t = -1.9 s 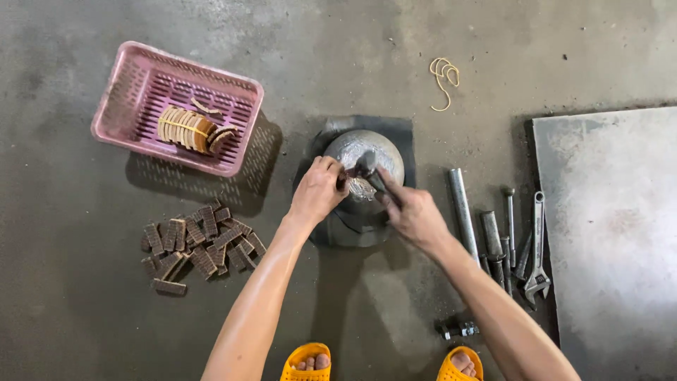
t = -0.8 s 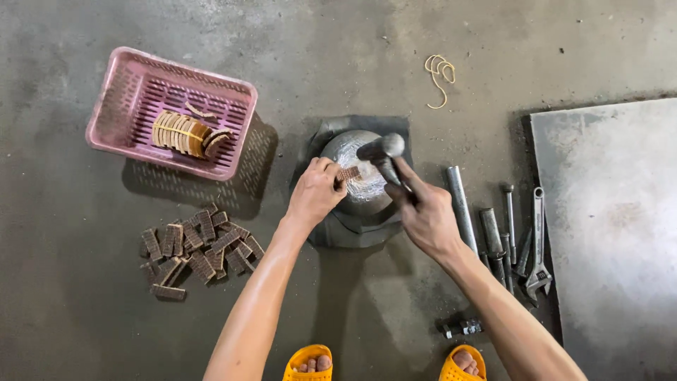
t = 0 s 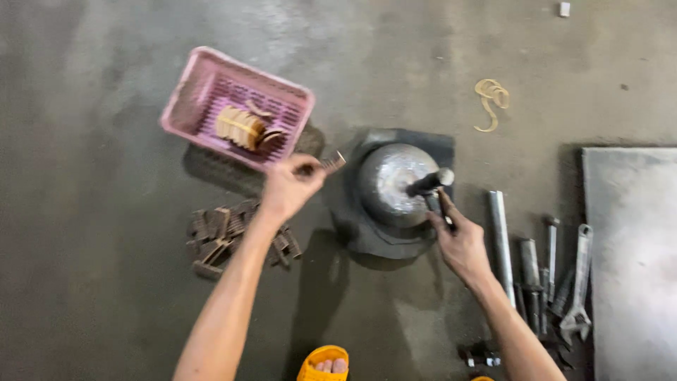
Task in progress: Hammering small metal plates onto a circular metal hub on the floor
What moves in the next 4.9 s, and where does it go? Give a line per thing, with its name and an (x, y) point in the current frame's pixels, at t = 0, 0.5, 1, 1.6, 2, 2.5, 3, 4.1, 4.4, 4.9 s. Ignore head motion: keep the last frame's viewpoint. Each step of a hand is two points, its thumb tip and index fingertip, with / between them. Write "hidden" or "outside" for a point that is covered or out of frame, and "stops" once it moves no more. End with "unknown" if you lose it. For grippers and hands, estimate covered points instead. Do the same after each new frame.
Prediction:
steel hammer: (434, 199) (432, 195) (442, 201) (443, 200) (440, 197) (428, 203) (455, 199) (438, 208) (443, 197) (443, 204)
small ridged brown plate: (332, 164) (255, 110) stops
small ridged brown plate: hidden (262, 219) (359, 200) (403, 189) (403, 188) (396, 194) (407, 200) (405, 193) (402, 194) (376, 178)
left hand: (324, 177)/(321, 169) (265, 222)/(261, 215) (354, 201)/(356, 200) (397, 196)/(394, 185) (398, 192)/(394, 182) (394, 200)/(388, 192) (399, 200)/(416, 188) (399, 201)/(395, 191) (399, 198)/(393, 192) (370, 189)/(364, 178)
right hand: (429, 217)/(437, 193) (428, 210)/(434, 192) (445, 213)/(448, 198) (437, 217)/(445, 199) (434, 210)/(440, 186) (432, 218)/(433, 196) (452, 219)/(464, 191) (433, 219)/(436, 199) (438, 215)/(445, 187) (442, 225)/(446, 194)

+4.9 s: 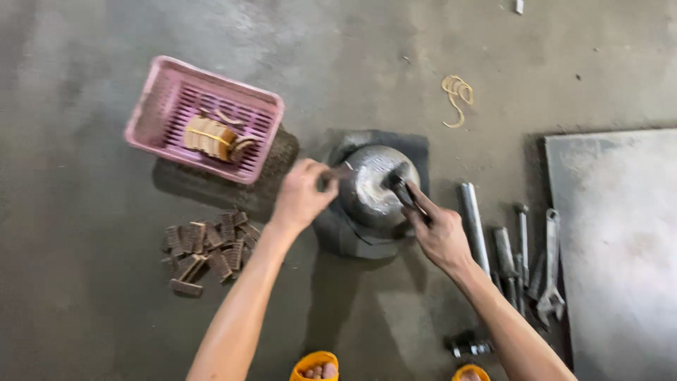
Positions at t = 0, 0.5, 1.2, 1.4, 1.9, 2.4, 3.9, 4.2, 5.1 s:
steel hammer: (404, 194) (398, 193) (406, 197) (412, 198) (390, 194) (392, 187) (400, 190) (396, 187) (395, 198)
small ridged brown plate: (338, 173) (173, 145) stops
small ridged brown plate: hidden (211, 232) (360, 188) (368, 182) (362, 187) (363, 185) (368, 183) (350, 175) (235, 137)
left hand: (332, 184)/(325, 174) (220, 234)/(216, 223) (357, 195)/(353, 187) (366, 189)/(362, 176) (362, 192)/(358, 184) (358, 194)/(357, 184) (362, 185)/(356, 184) (348, 185)/(338, 178) (247, 212)/(239, 203)
right hand: (405, 215)/(407, 184) (395, 211)/(401, 185) (401, 212)/(408, 187) (409, 212)/(416, 187) (394, 210)/(393, 184) (399, 206)/(394, 178) (399, 206)/(402, 177) (400, 211)/(403, 180) (389, 215)/(397, 187)

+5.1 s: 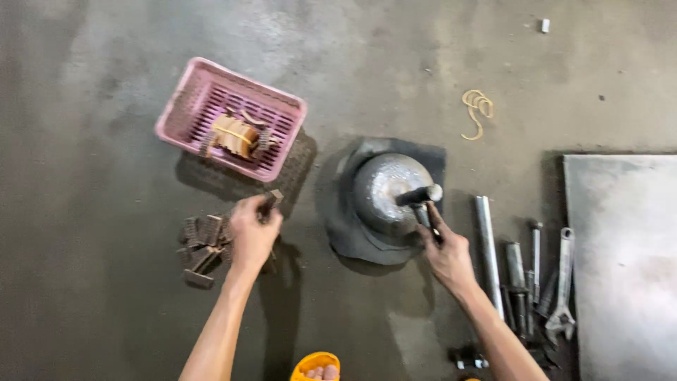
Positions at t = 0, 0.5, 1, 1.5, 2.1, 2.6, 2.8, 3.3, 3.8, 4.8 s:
steel hammer: (422, 213) (434, 204) (422, 200) (435, 197) (441, 205) (440, 213) (429, 200) (430, 205) (413, 209) (427, 211)
small ridged brown plate: (271, 201) (394, 198) (394, 203) (394, 198) (399, 209) (396, 201) (394, 201) (372, 185) (270, 119) (270, 119)
small ridged brown plate: hidden hidden hidden hidden hidden hidden hidden hidden (182, 223) (337, 202)
left hand: (276, 216)/(270, 207) (388, 207)/(385, 194) (393, 206)/(388, 197) (392, 206)/(385, 195) (391, 211)/(403, 200) (395, 204)/(390, 192) (394, 210)/(388, 197) (371, 193)/(363, 182) (201, 220)/(184, 218) (333, 211)/(331, 205)
right hand: (415, 229)/(425, 203) (432, 223)/(441, 197) (428, 217)/(429, 188) (432, 218)/(437, 189) (440, 225)/(448, 197) (434, 227)/(437, 209) (436, 222)/(436, 192) (430, 226)/(434, 199) (409, 226)/(418, 202) (423, 226)/(432, 206)

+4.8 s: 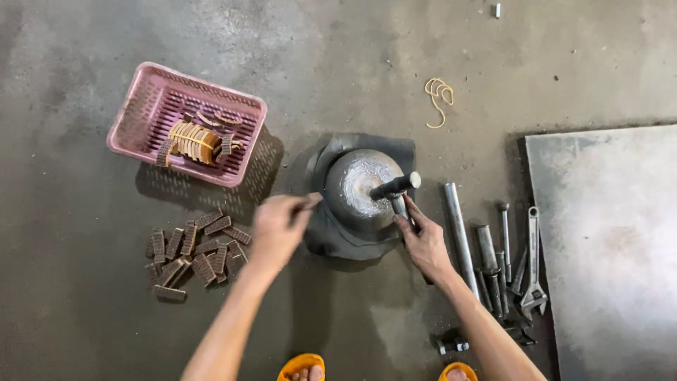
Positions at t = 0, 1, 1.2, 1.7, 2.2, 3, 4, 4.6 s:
small ridged brown plate: (308, 202) (364, 193) (366, 194) (371, 206) (366, 195) (368, 193) (236, 116) (236, 116)
small ridged brown plate: hidden hidden hidden hidden hidden hidden (138, 234) (363, 188)
left hand: (304, 211)/(302, 205) (358, 176)/(354, 190) (363, 188)/(357, 194) (373, 211)/(374, 202) (359, 201)/(356, 192) (362, 196)/(359, 189) (153, 238)/(144, 232) (366, 199)/(358, 178)
right hand: (396, 219)/(403, 198) (392, 214)/(399, 187) (397, 217)/(395, 189) (405, 217)/(405, 185) (398, 216)/(404, 188) (399, 213)/(400, 184) (393, 219)/(398, 187) (411, 215)/(416, 192)

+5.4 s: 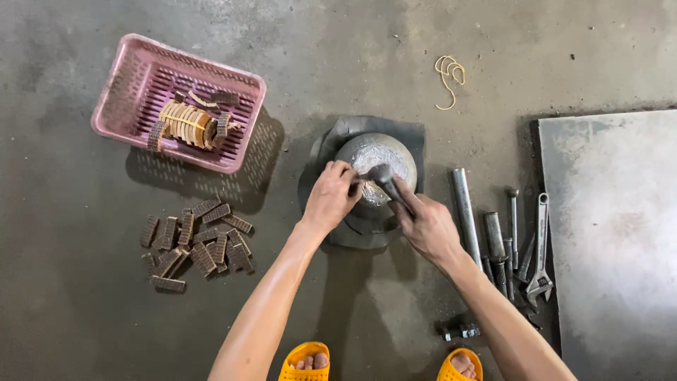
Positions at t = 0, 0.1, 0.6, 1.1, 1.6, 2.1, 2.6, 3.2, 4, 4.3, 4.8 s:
steel hammer: (390, 189) (393, 179) (410, 180) (403, 183) (402, 185) (394, 183) (399, 181) (377, 183) (411, 182) (393, 183) (395, 183)
small ridged brown plate: (361, 179) (359, 177) (373, 189) (368, 177) (366, 176) (362, 177) (338, 164) hidden hidden hidden hidden
small ridged brown plate: (149, 232) (149, 232) (149, 232) (149, 232) (149, 232) (149, 232) (149, 232) (82, 235) (360, 175) stops
left hand: (362, 185)/(355, 177) (360, 186)/(355, 179) (371, 192)/(375, 185) (361, 181)/(361, 169) (363, 169)/(358, 170) (363, 181)/(356, 176) (333, 172)/(327, 164) (112, 237)/(93, 225) (358, 182)/(351, 167) (357, 184)/(353, 174) (357, 176)/(352, 169)
right hand: (396, 206)/(396, 179) (398, 205)/(397, 173) (409, 203)/(415, 173) (404, 204)/(412, 172) (399, 202)/(404, 171) (398, 203)/(397, 176) (399, 204)/(401, 174) (380, 206)/(385, 175) (409, 201)/(416, 175) (391, 205)/(400, 176) (393, 199)/(399, 170)

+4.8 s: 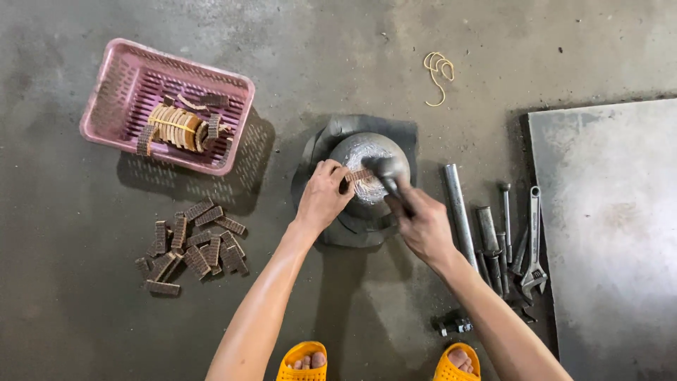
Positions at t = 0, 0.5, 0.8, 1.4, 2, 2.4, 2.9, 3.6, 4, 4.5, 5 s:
steel hammer: (390, 185) (380, 188) (395, 181) (392, 189) (387, 182) (372, 187) (375, 189) (394, 182) (388, 179) (396, 185) (414, 180)
small ridged brown plate: (359, 176) (353, 184) (365, 191) (360, 178) (354, 175) hidden hidden (207, 131) stops
small ridged brown plate: (161, 236) (161, 236) (161, 236) (161, 236) (161, 236) (140, 224) (122, 214) (364, 176) (359, 178) (365, 179) (378, 191)
left hand: (353, 179)/(348, 172) (353, 181)/(345, 178) (351, 193)/(368, 180) (354, 186)/(353, 177) (345, 180)/(341, 172) (133, 166)/(110, 157) (155, 213)/(145, 203) (359, 187)/(355, 177) (358, 189)/(354, 179) (356, 185)/(351, 178) (363, 195)/(378, 183)
right hand: (388, 200)/(394, 172) (386, 205)/(382, 176) (396, 201)/(402, 171) (391, 206)/(396, 177) (392, 205)/(392, 173) (375, 211)/(376, 184) (384, 215)/(382, 181) (396, 206)/(403, 177) (395, 204)/(392, 175) (395, 206)/(398, 175) (413, 203)/(421, 171)

